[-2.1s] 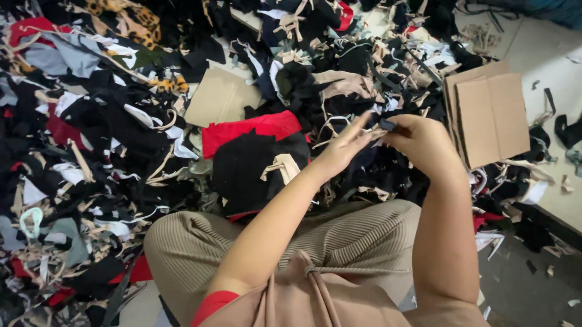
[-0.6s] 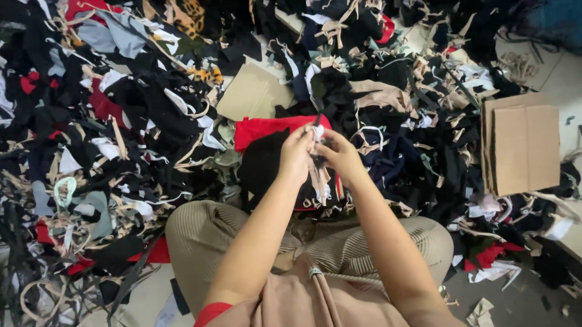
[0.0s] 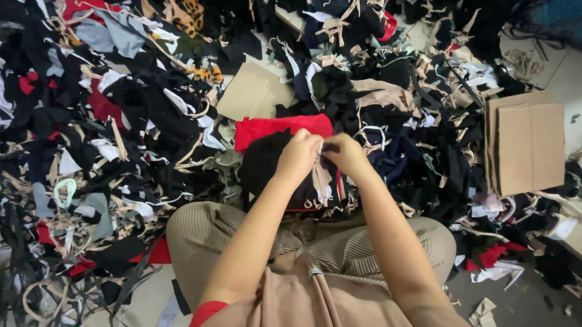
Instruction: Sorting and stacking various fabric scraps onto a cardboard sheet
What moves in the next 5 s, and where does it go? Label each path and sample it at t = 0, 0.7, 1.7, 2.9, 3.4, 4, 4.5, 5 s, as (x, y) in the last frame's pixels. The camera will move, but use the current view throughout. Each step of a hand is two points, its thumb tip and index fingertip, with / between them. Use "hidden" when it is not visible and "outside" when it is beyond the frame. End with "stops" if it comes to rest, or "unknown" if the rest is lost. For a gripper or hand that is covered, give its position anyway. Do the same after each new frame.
beige, white and dark fabric strip bundle: (320, 165) (318, 164) (329, 182) stops
navy fabric scrap: (393, 159) (393, 159) (393, 159) (410, 151) (422, 127) (348, 130) (401, 148) (373, 119)
left hand: (317, 147)/(321, 145) (310, 149)/(309, 143) (324, 170)/(321, 147) (401, 117)/(399, 117) (393, 114)/(405, 84) (324, 98)/(319, 96) (387, 144)/(393, 114) (372, 119)/(366, 106)
right hand: (322, 154)/(321, 142) (326, 145)/(321, 140) (356, 158)/(372, 120) (390, 141)/(397, 124) (411, 110)/(417, 96) (363, 154)/(367, 135) (394, 131)/(393, 114) (393, 145)/(397, 110)

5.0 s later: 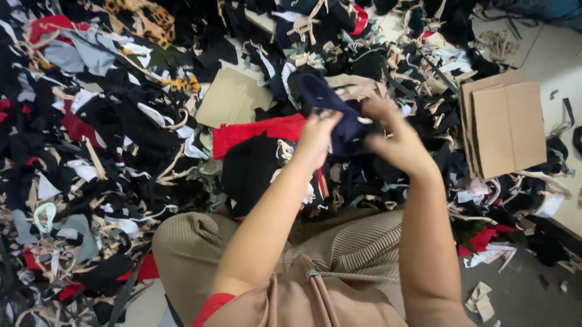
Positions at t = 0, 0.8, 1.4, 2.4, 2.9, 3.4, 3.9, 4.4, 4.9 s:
navy fabric scrap: (336, 114) (318, 102) (338, 124) (372, 140) (297, 98) (328, 153) (279, 129) (281, 141) (281, 142)
left hand: (345, 113)/(339, 101) (330, 84)/(319, 83) (356, 115)/(348, 102) (374, 143)/(378, 135) (284, 76)/(284, 77) (327, 159)/(326, 145) (261, 132)/(256, 111) (248, 133)/(252, 130) (258, 134)/(247, 126)
right hand: (365, 137)/(365, 102) (349, 164)/(350, 154) (347, 139)/(339, 117) (394, 123)/(382, 78) (318, 166)/(314, 159) (343, 134)/(329, 132) (298, 121)/(298, 107) (293, 125)/(299, 119) (292, 132)/(293, 118)

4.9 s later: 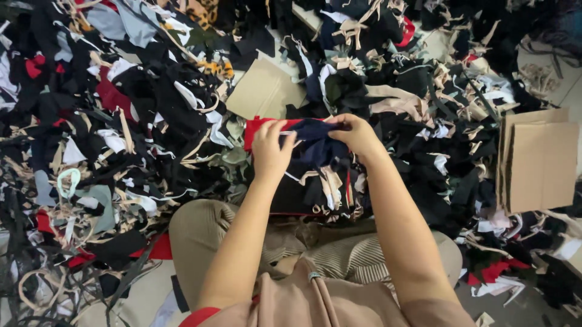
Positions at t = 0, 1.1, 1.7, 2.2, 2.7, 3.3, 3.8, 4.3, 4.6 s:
navy fabric scrap: (315, 144) (305, 160) (301, 160) (303, 165) (303, 157) (298, 158) (295, 149) (296, 167) (295, 167)
left hand: (293, 132)/(284, 122) (296, 131)/(279, 142) (307, 195)/(292, 184) (307, 205)/(301, 186) (329, 187)/(308, 168) (307, 200)/(314, 175) (279, 133)/(266, 133) (269, 147)/(265, 152) (293, 186)/(286, 184)
right hand: (325, 135)/(328, 121) (312, 194)/(299, 190) (319, 153)/(323, 135) (313, 142)/(326, 131) (321, 133)/(329, 126) (318, 136)/(314, 128) (280, 188)/(283, 160) (316, 162)/(311, 150) (302, 151)/(314, 137)

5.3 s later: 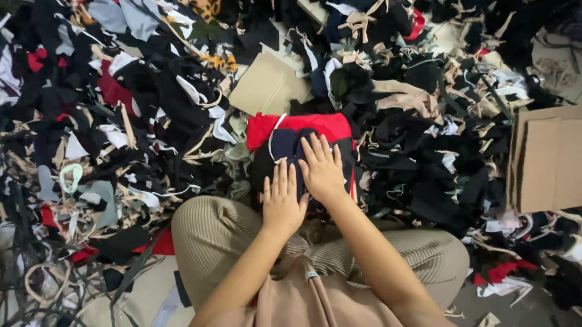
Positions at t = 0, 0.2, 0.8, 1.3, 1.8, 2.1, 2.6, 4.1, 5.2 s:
small black fabric scrap: hidden hidden hidden (399, 142) (478, 134) (471, 164) (490, 208) (434, 150) (329, 143)
left hand: (308, 196)/(293, 166) (306, 198)/(291, 167) (306, 190)/(295, 163) (351, 164)/(354, 158) (474, 152)/(442, 70) (424, 152)/(398, 98) (411, 134)/(415, 99) (377, 163)/(354, 131) (317, 133)/(307, 125)
right hand: (300, 161)/(303, 140) (298, 163)/(302, 141) (298, 158)/(302, 138) (397, 128)/(397, 123) (476, 124)/(494, 104) (458, 125)/(481, 105) (399, 155)/(417, 128) (415, 129)/(420, 106) (344, 142)/(347, 135)

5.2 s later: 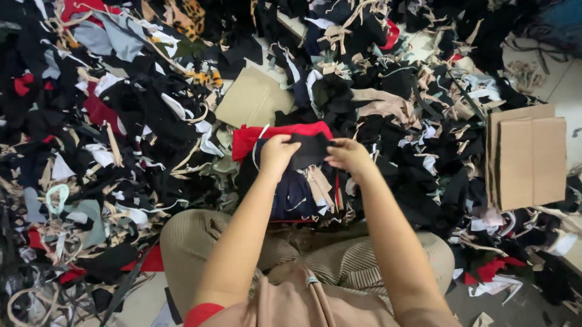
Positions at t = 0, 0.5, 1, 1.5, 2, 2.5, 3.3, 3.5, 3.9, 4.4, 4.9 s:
small black fabric scrap: hidden hidden hidden (402, 131) (341, 117) (296, 139) (297, 143) (297, 143) (297, 143) (297, 143) hidden
wide black fabric scrap: hidden hidden hidden hidden hidden hidden hidden hidden (387, 175) (431, 172) (372, 155)
left hand: (302, 141)/(292, 134) (307, 161)/(304, 139) (317, 159)/(311, 136) (361, 149)/(364, 150) (343, 128)/(339, 116) (275, 135)/(266, 127) (294, 163)/(281, 141) (298, 153)/(285, 134) (369, 166)/(370, 161) (390, 143)/(391, 127) (349, 132)/(350, 120)
right hand: (327, 148)/(331, 141) (312, 155)/(315, 136) (359, 147)/(360, 137) (395, 127)/(403, 128) (355, 135)/(350, 114) (332, 135)/(332, 131) (294, 159)/(310, 138) (321, 147)/(326, 132) (383, 167)/(389, 162) (420, 147)/(422, 142) (395, 145)/(402, 133)

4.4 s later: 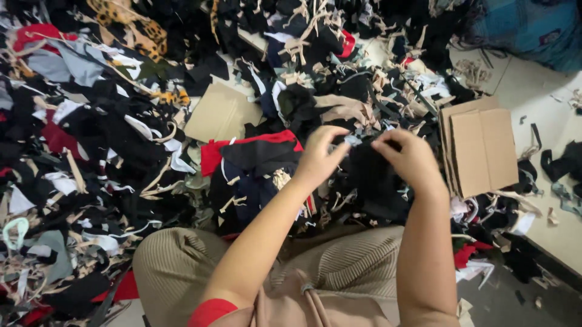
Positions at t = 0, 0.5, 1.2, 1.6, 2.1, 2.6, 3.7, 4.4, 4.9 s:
wide black fabric scrap: (371, 168) (315, 158) (249, 171) (253, 163) stops
black fabric scrap: hidden hidden hidden hidden hidden (369, 167) (283, 191) (299, 194) (252, 196)
left hand: (348, 146)/(347, 130) (308, 139)/(307, 127) (237, 183)/(237, 187) (268, 170)/(258, 149) (273, 158)/(264, 139) (357, 163)/(356, 149) (269, 187)/(266, 186) (291, 186)/(291, 180) (218, 201)/(230, 206)
right hand: (375, 147)/(377, 142) (353, 147)/(358, 136) (309, 173)/(293, 170) (271, 165)/(278, 146) (337, 153)/(344, 142) (377, 147)/(380, 145) (295, 205)/(293, 200) (292, 200)/(297, 164) (287, 198)/(271, 198)

